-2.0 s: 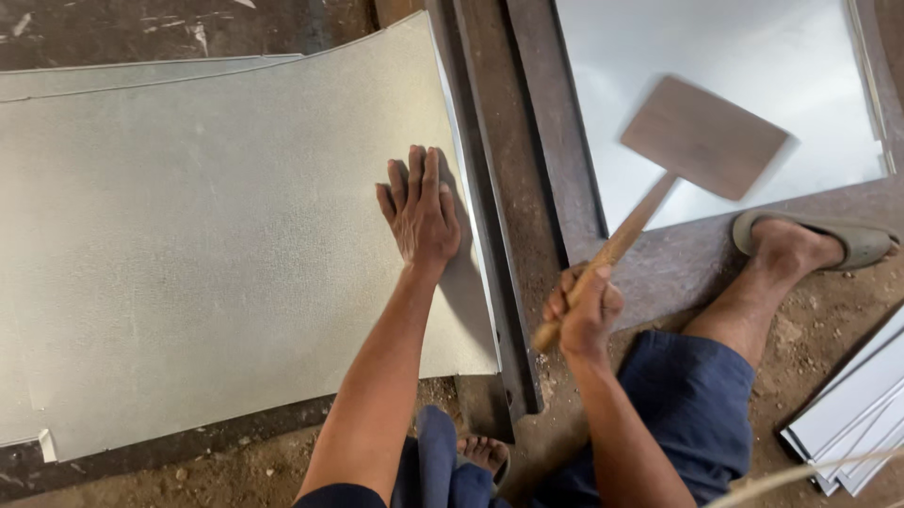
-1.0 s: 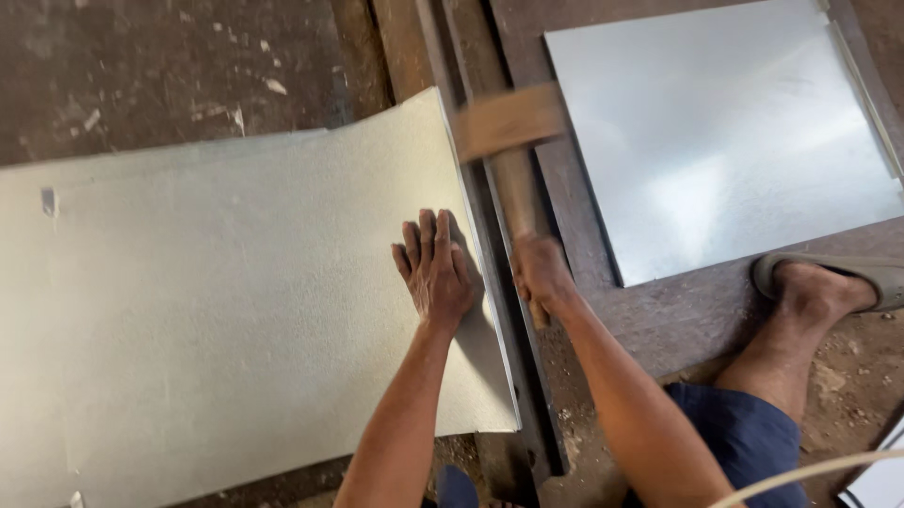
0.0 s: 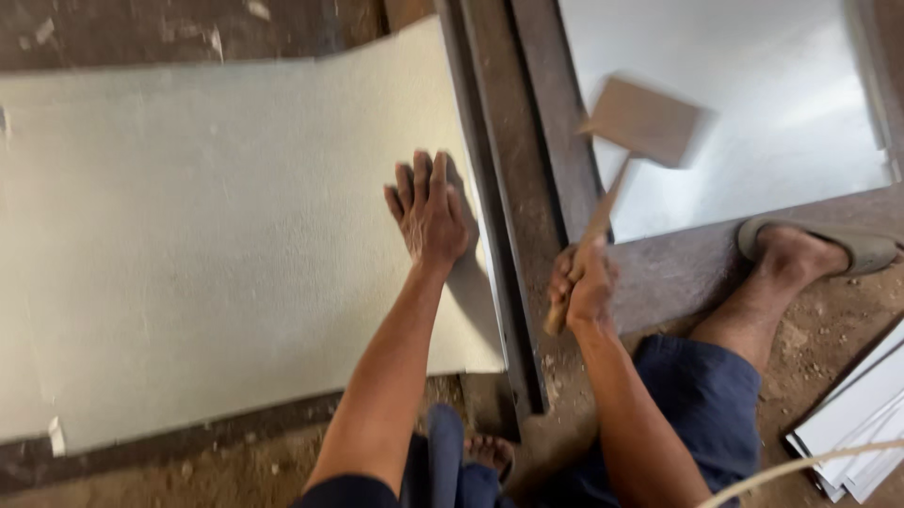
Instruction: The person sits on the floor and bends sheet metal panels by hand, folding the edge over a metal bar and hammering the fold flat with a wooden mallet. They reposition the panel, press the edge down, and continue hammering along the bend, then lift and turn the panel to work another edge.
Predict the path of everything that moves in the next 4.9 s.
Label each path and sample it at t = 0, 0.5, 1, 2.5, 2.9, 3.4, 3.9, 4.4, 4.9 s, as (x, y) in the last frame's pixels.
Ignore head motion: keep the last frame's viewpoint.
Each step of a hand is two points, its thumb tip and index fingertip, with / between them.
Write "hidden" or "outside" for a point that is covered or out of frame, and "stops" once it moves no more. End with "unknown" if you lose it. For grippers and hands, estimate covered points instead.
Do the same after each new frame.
wooden mallet: (640, 135) (574, 205) (540, 279) (630, 332) (619, 332) stops
notched sheet metal panel: (247, 233) (263, 235) (280, 230) (273, 261) (221, 240) (47, 184) (226, 1) (348, 241) (319, 262)
left hand: (449, 184)/(438, 149) (448, 183)/(438, 146) (447, 184)/(435, 151) (431, 369)/(403, 300) (215, 316)/(202, 312) unknown
right hand: (584, 243)/(560, 263) (570, 314)/(551, 335) (572, 374)/(561, 399) (579, 384)/(574, 409) (597, 368)/(604, 377) (489, 312)/(561, 217) outside (471, 407)/(500, 414) (563, 342)/(560, 334)

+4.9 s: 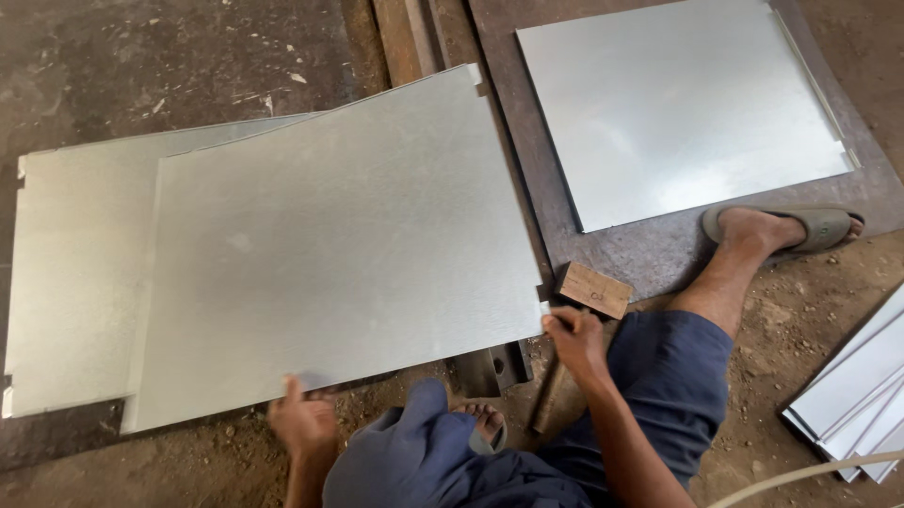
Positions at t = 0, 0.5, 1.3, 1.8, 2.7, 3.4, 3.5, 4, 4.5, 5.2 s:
wooden mallet: (590, 301) (590, 301) (591, 305) (565, 300) (548, 318) (638, 310) (607, 317) (632, 312) (535, 317) (500, 36)
notched sheet metal panel: (339, 254) (299, 255) (305, 233) (303, 254) (294, 264) (288, 285) (288, 288) (286, 285) (283, 247) (278, 256)
left hand: (287, 379)/(287, 394) (272, 369)/(288, 381) (457, 274)/(470, 230) (456, 274)/(466, 235) (455, 271)/(467, 231) (463, 267)/(473, 226) (461, 270)/(470, 229) (463, 269)/(474, 220) (473, 246)/(465, 191) (463, 191)/(436, 169)
right hand: (547, 320)/(545, 315) (485, 312)/(490, 312) (542, 365)/(565, 362) (567, 396)/(566, 417) (555, 405)/(558, 436) (605, 390)/(580, 412) (575, 394)/(565, 413) (607, 382)/(585, 410) (554, 379)/(554, 413) (503, 152)/(496, 172)

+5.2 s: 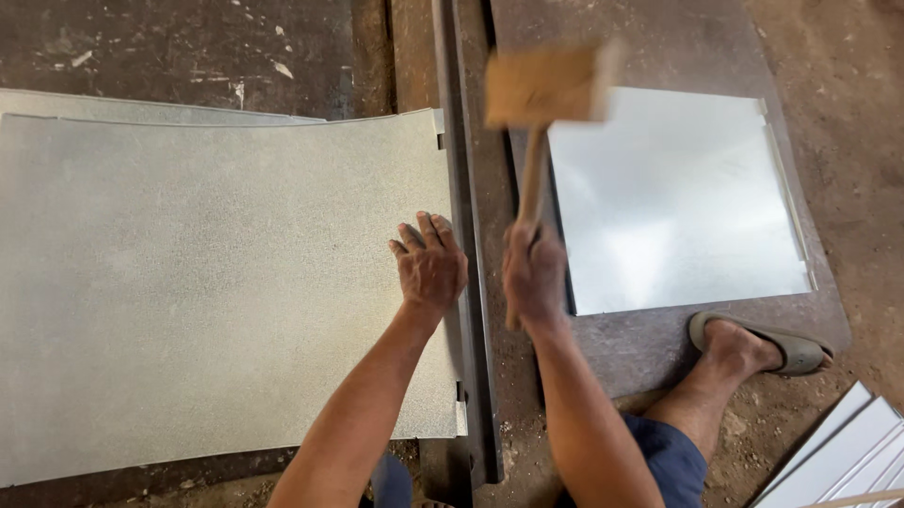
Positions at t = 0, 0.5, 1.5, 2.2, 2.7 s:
wooden mallet: (545, 103) (630, 69) (513, 109) (534, 123) (500, 195)
left hand: (457, 249)/(432, 217) (457, 249)/(432, 216) (457, 249)/(435, 217) (430, 236)/(423, 205) (432, 236)/(426, 206)
right hand: (520, 227)/(505, 244) (523, 177)/(506, 195) (504, 191)/(491, 214) (511, 240)/(499, 273) (506, 309)/(500, 336)

